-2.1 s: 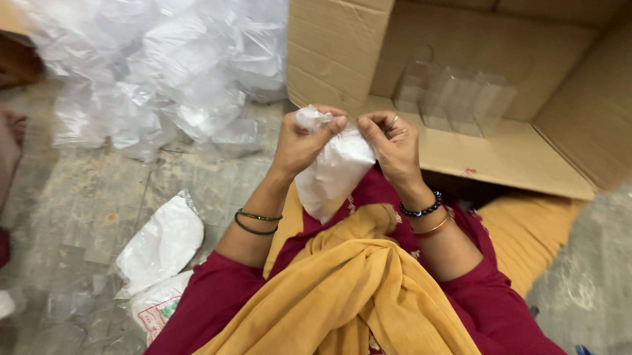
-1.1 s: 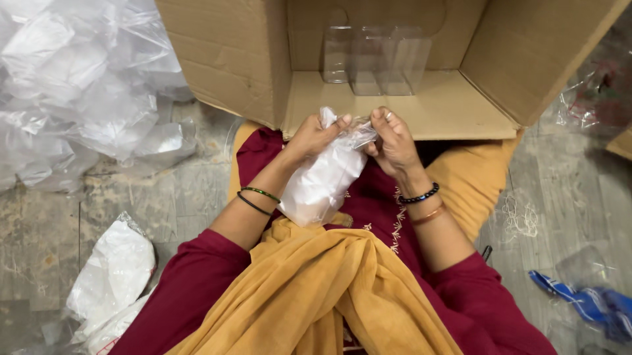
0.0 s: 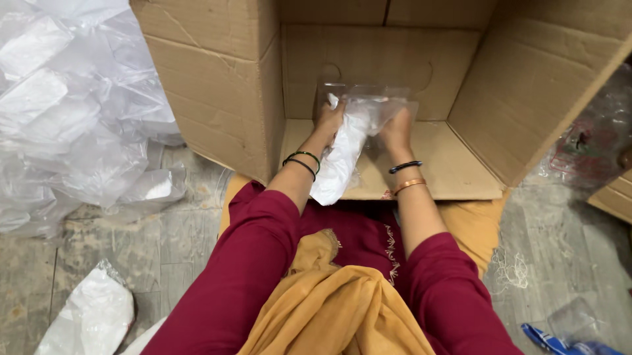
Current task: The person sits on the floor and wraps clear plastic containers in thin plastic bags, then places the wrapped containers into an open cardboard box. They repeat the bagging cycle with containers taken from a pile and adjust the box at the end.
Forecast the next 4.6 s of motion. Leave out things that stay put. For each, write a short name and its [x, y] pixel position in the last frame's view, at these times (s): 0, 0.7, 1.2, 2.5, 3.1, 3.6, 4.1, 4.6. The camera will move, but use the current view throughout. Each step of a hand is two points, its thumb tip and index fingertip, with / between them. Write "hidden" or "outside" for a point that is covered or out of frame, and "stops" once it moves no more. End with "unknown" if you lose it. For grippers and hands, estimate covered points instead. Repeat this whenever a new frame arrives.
bunch of thin plastic bags: [338, 163] [240, 279] [139, 182] [279, 208] [307, 219] [312, 217] [327, 227] [363, 157]
clear plastic container: [367, 118] [266, 221] [94, 94] hidden hidden hidden hidden hidden
thin plastic bag: [367, 108] [266, 218] [97, 93] hidden hidden hidden hidden hidden
thin plastic bag: hidden hidden hidden hidden hidden hidden [363, 209] [395, 105]
left hand: [349, 88]/[343, 99] [248, 209]/[259, 211] [44, 92]/[86, 80] [324, 151]/[303, 162] [330, 171]/[322, 182] [337, 177]/[327, 184] [358, 180]/[352, 195] [380, 75]/[366, 77]
right hand: [372, 100]/[378, 105] [269, 225]/[272, 223] [252, 190]/[254, 181] [317, 183]/[329, 159] [357, 176]/[355, 172] [354, 176]/[344, 168] [382, 174]/[381, 182] [410, 85]/[409, 95]

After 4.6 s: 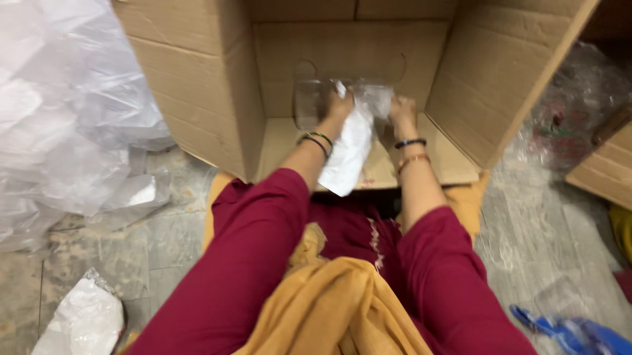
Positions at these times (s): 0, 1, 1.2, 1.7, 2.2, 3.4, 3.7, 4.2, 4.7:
bunch of thin plastic bags: [346, 153] [159, 230] [79, 137] [158, 218] [271, 238] [313, 208] [316, 214] [302, 174] [322, 187]
clear plastic container: [373, 106] [165, 123] [3, 36] hidden hidden hidden hidden hidden hidden
clear plastic container: [307, 103] [307, 103] [307, 103] [307, 103] [297, 106] [340, 108] [340, 108] [340, 108] [341, 123]
thin plastic bag: [373, 100] [169, 121] outside hidden hidden hidden hidden hidden hidden
thin plastic bag: hidden hidden hidden hidden hidden hidden hidden [361, 139] [340, 120]
left hand: [357, 71]/[343, 74] [105, 147]/[149, 134] outside/[3, 38] [169, 169]/[180, 171] [305, 193]/[298, 201] [330, 158]/[321, 171] [331, 164]/[326, 180] [334, 103]/[338, 102] [330, 109]/[341, 117]
right hand: [386, 79]/[387, 89] [247, 160]/[250, 165] [270, 162]/[275, 169] [345, 103]/[355, 104] [281, 102]/[288, 66] [353, 158]/[352, 158] [347, 166]/[346, 168] [375, 112]/[376, 106] [347, 108]/[329, 105]

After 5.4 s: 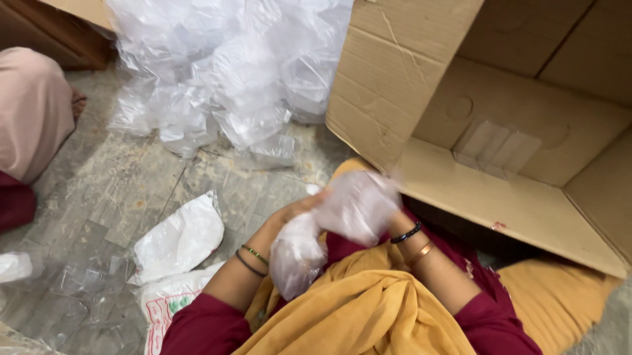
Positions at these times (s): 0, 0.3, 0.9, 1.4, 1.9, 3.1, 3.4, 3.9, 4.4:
bunch of thin plastic bags: [297, 253] [255, 120] [345, 139] [403, 211] [407, 234] [426, 181] [426, 195] [297, 241] [284, 193]
clear plastic container: [357, 205] [255, 14] hidden hidden hidden hidden hidden hidden hidden
clear plastic container: [480, 144] [480, 144] [480, 144] [480, 144] [480, 144] [461, 145] [467, 131] [348, 200] hidden
thin plastic bag: [359, 205] [255, 13] hidden hidden hidden hidden hidden hidden hidden
thin plastic bag: hidden hidden hidden hidden hidden [465, 134] [473, 123] [348, 196] hidden
left hand: [326, 212]/[331, 226] [232, 14]/[251, 18] [379, 89]/[372, 85] [432, 170]/[414, 169] [439, 191]/[432, 196] [467, 118]/[470, 130] [465, 120]/[473, 127] [327, 187]/[336, 193] [267, 141]/[273, 147]
right hand: [348, 183]/[341, 186] [376, 196]/[376, 202] [393, 164]/[425, 123] [451, 171]/[449, 166] [467, 192]/[460, 197] [498, 123]/[487, 132] [503, 141]/[494, 133] [415, 182]/[420, 187] [490, 162]/[529, 148]

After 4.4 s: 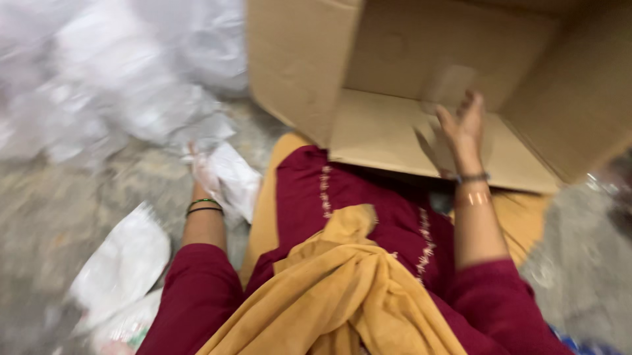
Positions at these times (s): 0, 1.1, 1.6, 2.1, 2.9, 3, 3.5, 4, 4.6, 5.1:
bunch of thin plastic bags: [230, 179] [264, 220] [279, 227] [263, 266] [281, 246] [281, 243] [230, 253] [194, 212] [325, 214] [408, 187]
large open cardboard box: [439, 69] [439, 69] [439, 69] [439, 69] [439, 69] [439, 69] [439, 69] [439, 69] [476, 11] outside
clear plastic container: hidden hidden hidden [230, 210] [230, 210] [230, 210] [229, 198] [193, 129] hidden hidden
clear plastic container: [447, 91] [316, 215] [325, 292] [325, 292] [308, 213] [299, 216] [216, 151] hidden hidden hidden
thin plastic bag: hidden hidden hidden [230, 205] [230, 205] [230, 205] [230, 194] [195, 126] hidden hidden
thin plastic bag: hidden hidden hidden [315, 249] [315, 187] [307, 185] [234, 129] hidden hidden hidden
left hand: [191, 127]/[202, 131] [256, 138]/[260, 151] [293, 179]/[290, 176] [269, 232]/[270, 242] [296, 179]/[301, 180] [289, 178]/[293, 173] [260, 201]/[212, 190] [218, 173]/[174, 140] [362, 188]/[364, 186] [436, 130]/[446, 133]
right hand: [433, 100]/[469, 78] [300, 188]/[327, 138] [317, 173]/[313, 175] [341, 225]/[339, 224] [332, 194]/[327, 194] [327, 202]/[326, 182] [218, 127]/[234, 128] [252, 145]/[255, 132] [426, 156]/[419, 145] [485, 145]/[489, 127]

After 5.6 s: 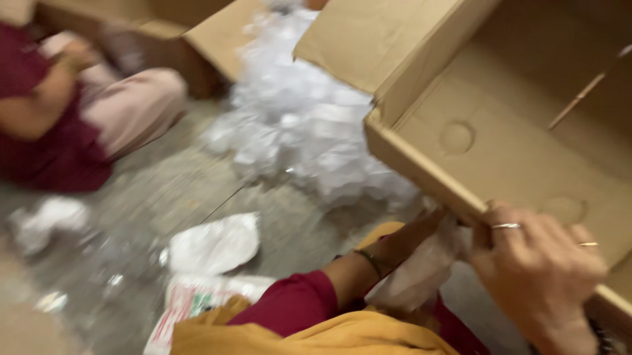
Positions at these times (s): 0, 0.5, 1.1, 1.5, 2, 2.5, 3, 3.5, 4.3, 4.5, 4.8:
bunch of thin plastic bags: [423, 271] [342, 191] [300, 179] [295, 175] [282, 174] [227, 93] [326, 270] [321, 275] [371, 273] [391, 272] [431, 270]
large open cardboard box: [513, 108] [388, 43] [325, 35] [307, 44] [252, 43] [192, 11] hidden hidden hidden hidden hidden
left hand: [427, 200]/[451, 210] [329, 112]/[363, 116] [275, 116]/[308, 126] [269, 116]/[300, 126] [258, 95]/[286, 98] [225, 21]/[247, 26] [372, 240]/[375, 239] [350, 275]/[351, 275] [288, 276]/[308, 274] [290, 270]/[306, 273] [363, 318]/[371, 329]
right hand: [485, 217]/[498, 214] [341, 83]/[356, 70] [276, 85]/[273, 59] [265, 78]/[260, 56] [238, 61]/[221, 42] [367, 196]/[385, 156] outside outside [421, 348]/outside [419, 332]/[434, 338] [449, 323]/[455, 331]

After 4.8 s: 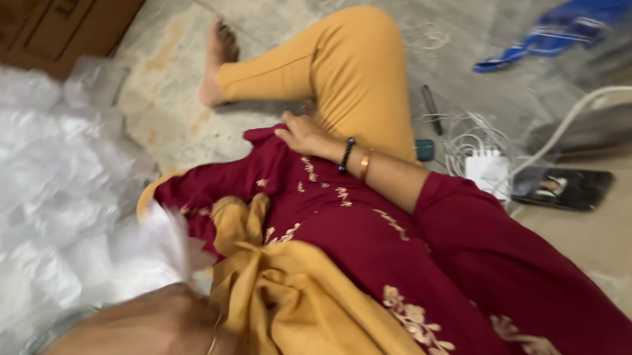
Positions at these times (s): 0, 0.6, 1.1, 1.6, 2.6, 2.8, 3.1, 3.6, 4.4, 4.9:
bunch of thin plastic bags: [153, 251] [244, 242] [250, 230] [249, 229] [258, 243] [239, 250] [235, 249] [205, 150] [192, 174] [191, 166]
bagged clear plastic container: [97, 81] [97, 81] [97, 81] [97, 81] [97, 81] [97, 81] [97, 81] [101, 76] outside hidden
left hand: outside/[217, 327] [230, 190]/[240, 176] [239, 179]/[249, 162] [227, 187]/[236, 171] [243, 197]/[250, 188] [189, 217]/[194, 211] [202, 205]/[209, 205] [192, 122]/[196, 115] [141, 141]/[153, 131] [134, 140]/[157, 126]
right hand: [275, 130]/[285, 121] [373, 28]/[376, 22] [319, 30]/[330, 10] [243, 93]/[256, 74] [262, 146]/[275, 128] [262, 143]/[273, 123] [160, 107]/[164, 90] [128, 89]/[84, 61] outside/[1, 94] [86, 86]/[112, 74]

